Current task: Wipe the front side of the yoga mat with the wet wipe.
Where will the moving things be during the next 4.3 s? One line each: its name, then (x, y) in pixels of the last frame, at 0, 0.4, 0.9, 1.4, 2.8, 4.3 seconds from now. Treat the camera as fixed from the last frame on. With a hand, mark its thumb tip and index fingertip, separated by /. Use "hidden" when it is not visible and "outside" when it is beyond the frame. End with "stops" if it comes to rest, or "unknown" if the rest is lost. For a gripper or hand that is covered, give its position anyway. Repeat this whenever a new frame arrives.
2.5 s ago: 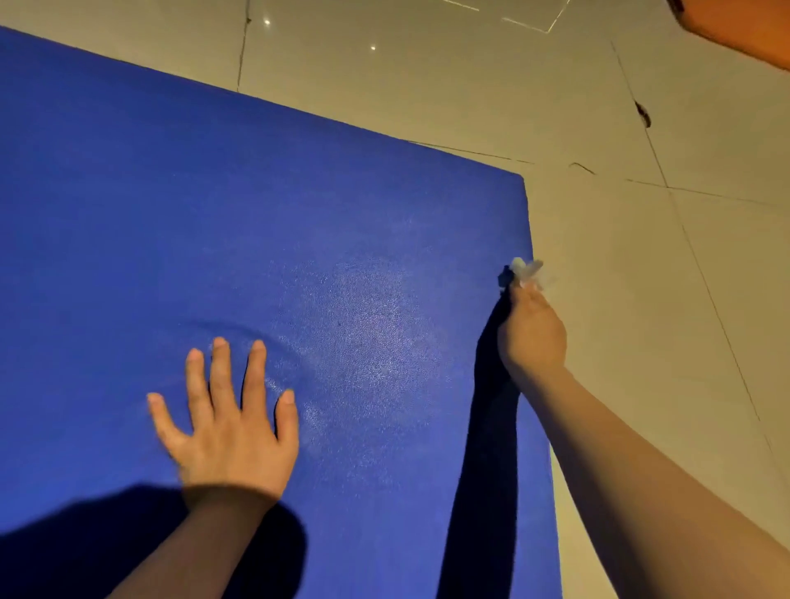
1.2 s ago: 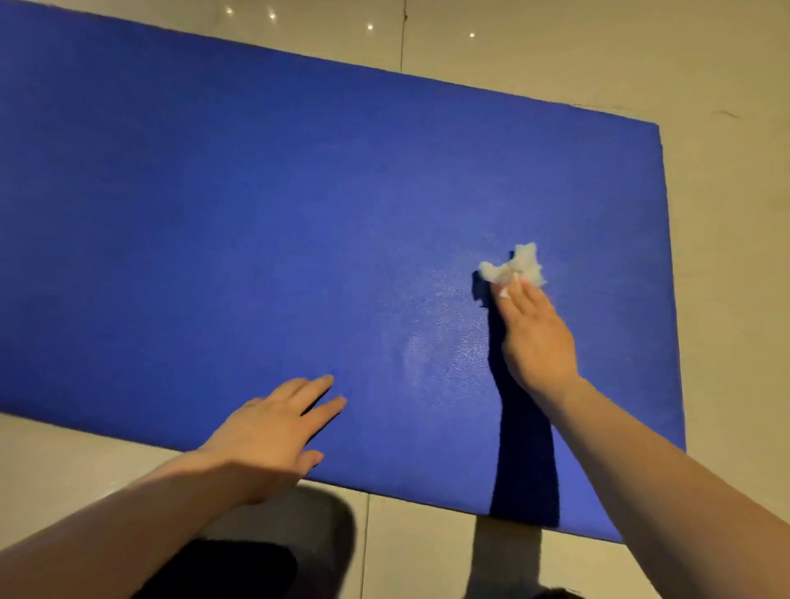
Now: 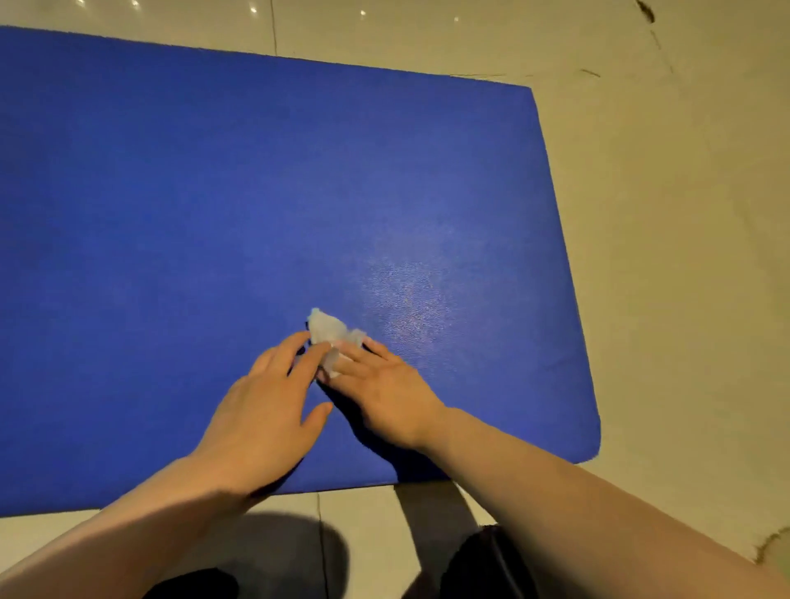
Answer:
white wet wipe: (333, 336) (570, 295) (476, 298) (511, 367) (460, 408) (462, 334)
left hand: (336, 393)/(330, 328) (337, 449)/(338, 362) (335, 450)/(347, 366) (336, 453)/(347, 369) (344, 452)/(351, 375) (331, 444)/(347, 367)
right hand: (358, 387)/(322, 371) (582, 347)/(555, 286) (504, 340)/(462, 307) (530, 401)/(490, 382) (461, 423)/(456, 375) (451, 348)/(463, 304)

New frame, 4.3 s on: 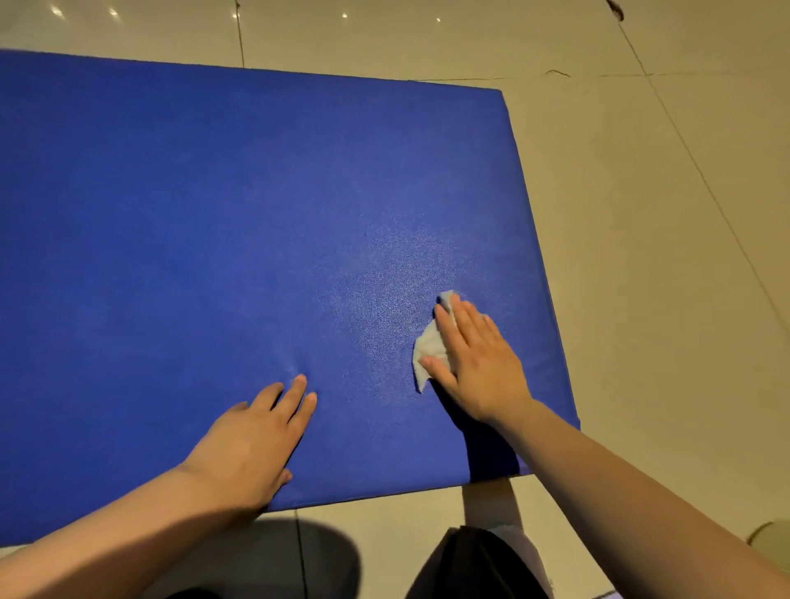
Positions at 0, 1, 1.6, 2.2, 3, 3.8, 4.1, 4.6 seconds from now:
white wet wipe: (437, 341) (489, 301) (495, 301) (545, 332) (516, 305) (487, 138) (422, 101) (448, 82)
left hand: (304, 460)/(319, 380) (302, 353)/(362, 279) (306, 359)/(355, 285) (304, 356)/(350, 285) (356, 271)/(340, 226) (334, 235)/(314, 206) (340, 230)/(317, 207) (338, 231)/(320, 208)
right hand: (425, 356)/(438, 310) (513, 270)/(508, 268) (481, 298)/(481, 279) (521, 364)/(545, 331) (484, 312)/(500, 278) (446, 128)/(466, 105) (375, 100)/(387, 76) (405, 69)/(412, 57)

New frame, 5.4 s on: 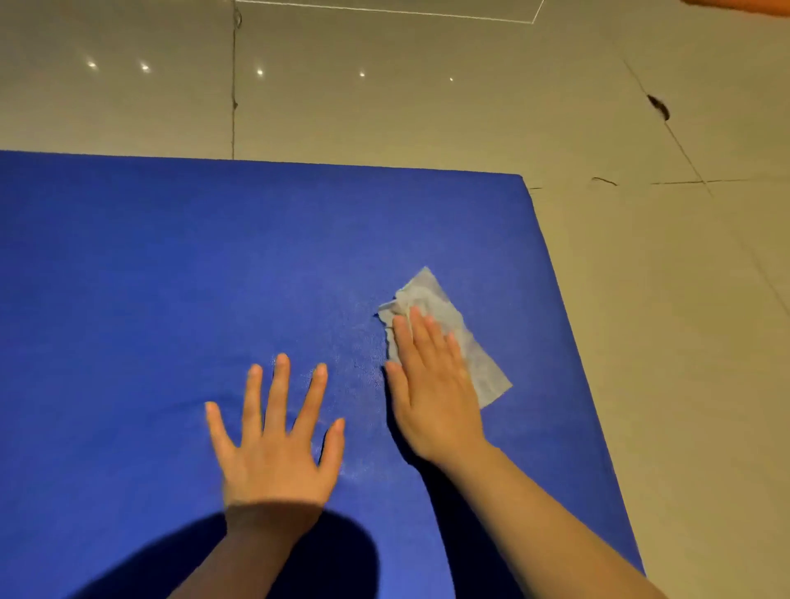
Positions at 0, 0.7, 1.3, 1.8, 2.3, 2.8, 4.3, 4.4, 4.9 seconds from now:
white wet wipe: (439, 340) (517, 535) outside outside (424, 570) (279, 551) (317, 216) (318, 212) (303, 238)
left hand: (333, 413)/(317, 374) outside/(280, 560) outside outside outside (203, 475)/(206, 414) (194, 415)/(176, 378) (195, 416)/(178, 380) (198, 425)/(179, 375)
right hand: (393, 365)/(401, 313) (436, 566)/(467, 477) outside outside outside/(373, 534) outside/(229, 576) (257, 226)/(280, 188) (268, 226)/(280, 188) (245, 255)/(262, 218)

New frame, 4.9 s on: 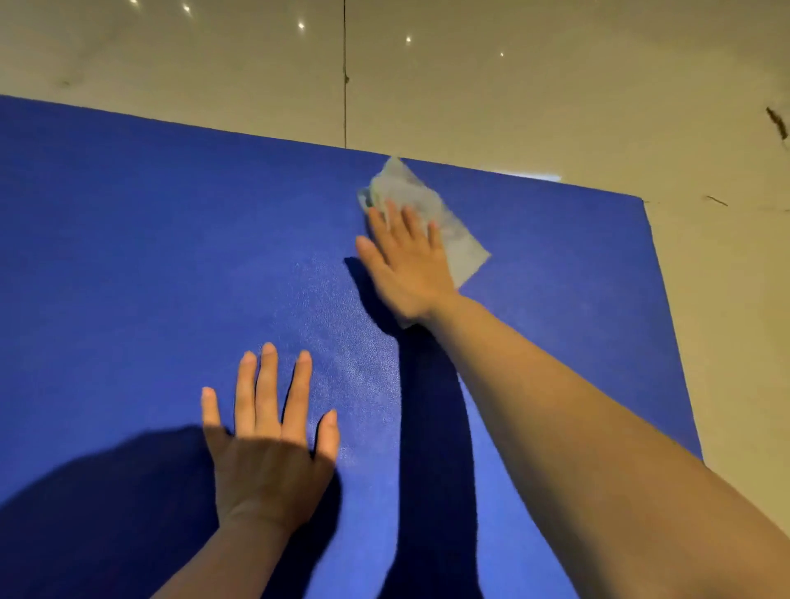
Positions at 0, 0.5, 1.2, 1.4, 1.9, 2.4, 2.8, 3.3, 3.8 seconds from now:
white wet wipe: (420, 231) (501, 376) outside outside outside outside outside (561, 562) (436, 405)
blue yoga mat: (321, 371) (321, 371) (321, 371) (321, 371) (260, 341) (292, 393) (316, 396) stops
left hand: (317, 411)/(295, 358) (331, 410)/(303, 351) outside outside outside outside outside (291, 592)/(263, 488) (271, 503)/(224, 341)
right hand: (364, 244)/(377, 205) (435, 380)/(460, 325) outside/(397, 580) outside outside outside outside outside/(494, 483) (371, 461)/(371, 369)

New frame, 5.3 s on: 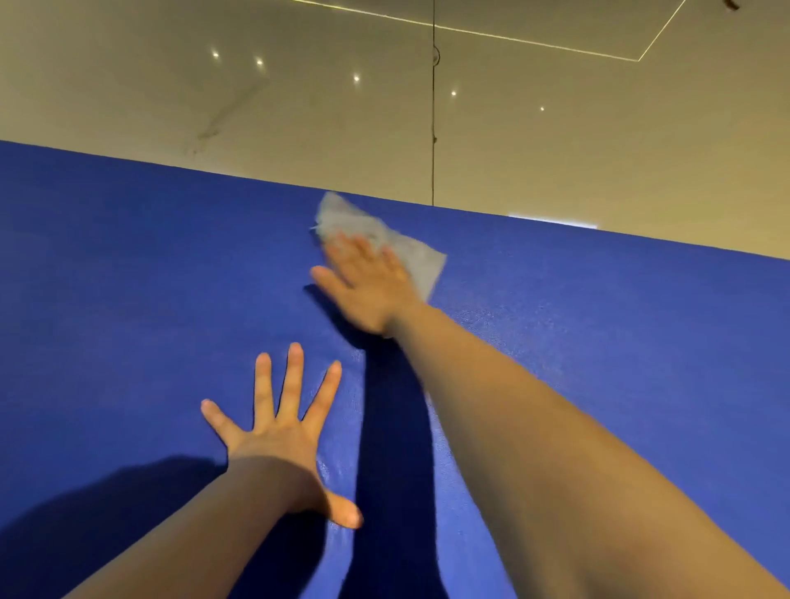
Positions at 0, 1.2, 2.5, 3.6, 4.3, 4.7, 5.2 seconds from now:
white wet wipe: (377, 251) (486, 517) outside outside outside (490, 561) (487, 382)
left hand: (366, 530)/(330, 366) (334, 532)/(317, 461) outside outside outside outside/(265, 545) (286, 494)/(265, 431)
right hand: (320, 272)/(329, 234) (392, 540)/(438, 448) outside outside outside/(348, 532) (425, 570)/(444, 485) (442, 399)/(453, 346)

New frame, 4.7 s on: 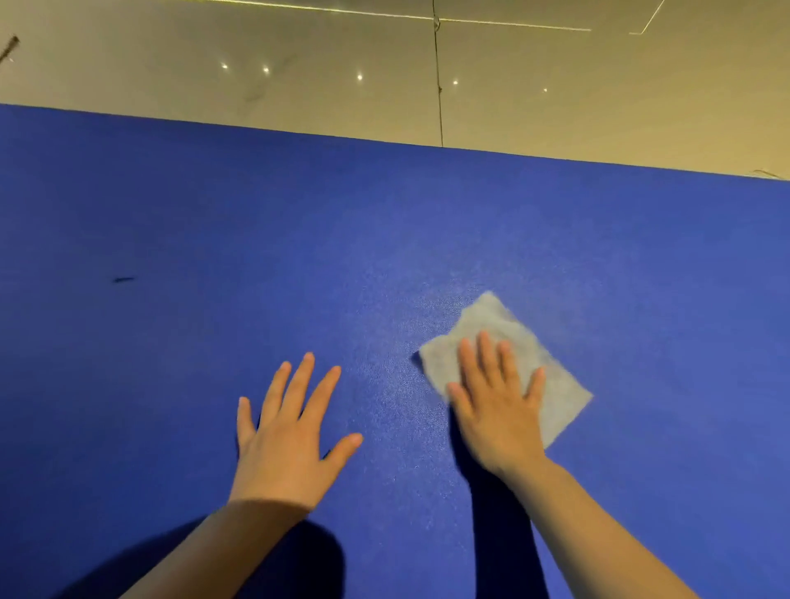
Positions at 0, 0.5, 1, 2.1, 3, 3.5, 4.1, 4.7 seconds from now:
white wet wipe: (504, 373) (495, 264) (394, 211) (419, 222) (443, 440) (375, 551) (730, 589) (491, 519)
blue yoga mat: (383, 364) (383, 364) (383, 364) (383, 364) (383, 364) (383, 364) (435, 342) (409, 290)
left hand: (354, 437)/(334, 375) (346, 339)/(323, 310) (342, 331)/(321, 303) (338, 336)/(324, 303) (230, 503)/(236, 472) (281, 554)/(294, 509) outside/(515, 577) (99, 594)/(237, 491)
right hand: (454, 378)/(466, 333) (460, 279)/(467, 242) (355, 219)/(368, 188) (383, 231)/(393, 199) (388, 465)/(405, 408) outside/(350, 554) outside/(693, 540) (516, 596)/(485, 526)

